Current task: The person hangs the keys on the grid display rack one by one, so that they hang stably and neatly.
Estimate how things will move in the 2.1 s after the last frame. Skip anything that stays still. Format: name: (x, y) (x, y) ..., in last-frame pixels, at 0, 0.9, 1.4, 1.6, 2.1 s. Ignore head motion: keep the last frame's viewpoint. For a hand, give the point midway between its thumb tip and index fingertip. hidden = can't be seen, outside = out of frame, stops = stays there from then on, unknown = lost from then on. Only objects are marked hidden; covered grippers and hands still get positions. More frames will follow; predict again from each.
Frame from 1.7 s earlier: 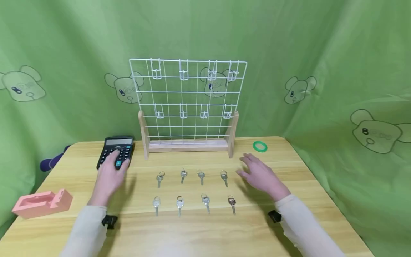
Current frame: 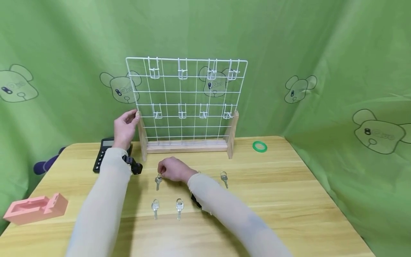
metal key with ring: (158, 182) (160, 166) (163, 147) (163, 138) (160, 110)
right hand: (172, 174) (171, 159) (173, 140) (174, 130) (173, 102)

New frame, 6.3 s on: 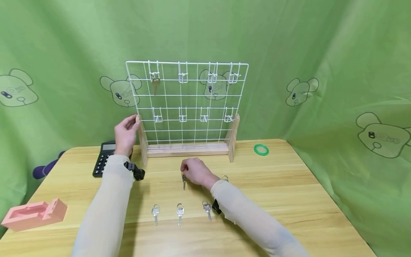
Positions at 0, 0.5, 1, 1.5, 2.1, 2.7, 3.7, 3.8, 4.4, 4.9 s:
metal key with ring: (184, 181) (182, 171) (182, 169) (183, 162) (182, 151) (185, 131) (185, 93) (185, 90) (185, 84) (186, 87)
right hand: (194, 171) (192, 166) (192, 162) (193, 156) (193, 144) (196, 123) (196, 85) (197, 82) (198, 76) (197, 78)

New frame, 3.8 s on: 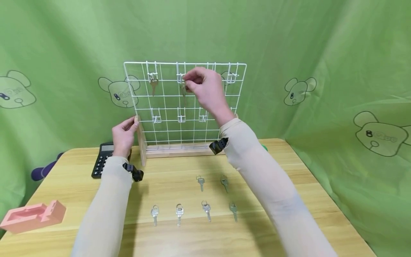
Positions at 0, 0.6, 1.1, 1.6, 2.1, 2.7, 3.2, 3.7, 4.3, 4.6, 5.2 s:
metal key with ring: (201, 183) (201, 183) (201, 183) (201, 183) (201, 183) (201, 183) (201, 183) (202, 183) (203, 184) (202, 183) (203, 166)
right hand: (195, 83) (196, 76) (195, 78) (200, 89) (210, 130) (212, 165) (208, 174) (209, 176) (211, 176) (211, 173) (213, 160)

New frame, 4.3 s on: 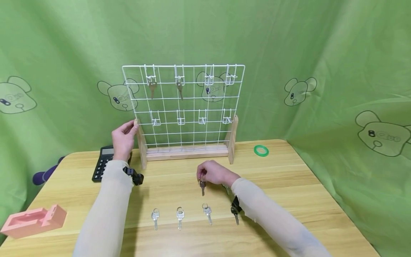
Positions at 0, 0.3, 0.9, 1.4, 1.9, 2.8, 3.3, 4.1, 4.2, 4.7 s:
metal key with ring: (203, 186) (201, 185) (202, 169) (206, 158) (211, 141) (211, 114) (213, 93) (212, 87) stops
right hand: (211, 178) (211, 175) (213, 162) (217, 150) (221, 132) (223, 105) (226, 85) (224, 80) (225, 80) (227, 84)

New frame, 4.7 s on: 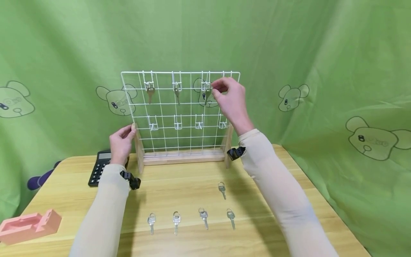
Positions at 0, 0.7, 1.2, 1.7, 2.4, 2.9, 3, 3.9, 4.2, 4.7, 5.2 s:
metal key with ring: (222, 190) (222, 190) (222, 190) (222, 190) (222, 191) (222, 192) (223, 192) (221, 184) (220, 181) (221, 176) (219, 167)
right hand: (223, 90) (226, 131) (229, 162) (231, 179) (230, 184) (231, 184) (231, 184) (233, 178) (232, 174) (232, 169) (232, 160)

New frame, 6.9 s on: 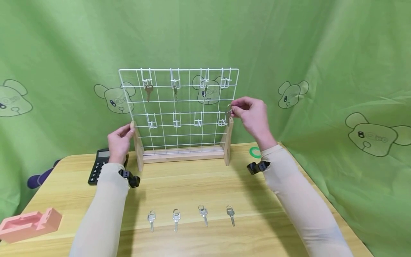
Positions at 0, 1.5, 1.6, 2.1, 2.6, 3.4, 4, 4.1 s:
metal key with ring: (230, 114) (230, 89) (230, 88) (227, 90) stops
right hand: (242, 107) (245, 81) (244, 81) (241, 86) (245, 100) (233, 144) (217, 171) (216, 173)

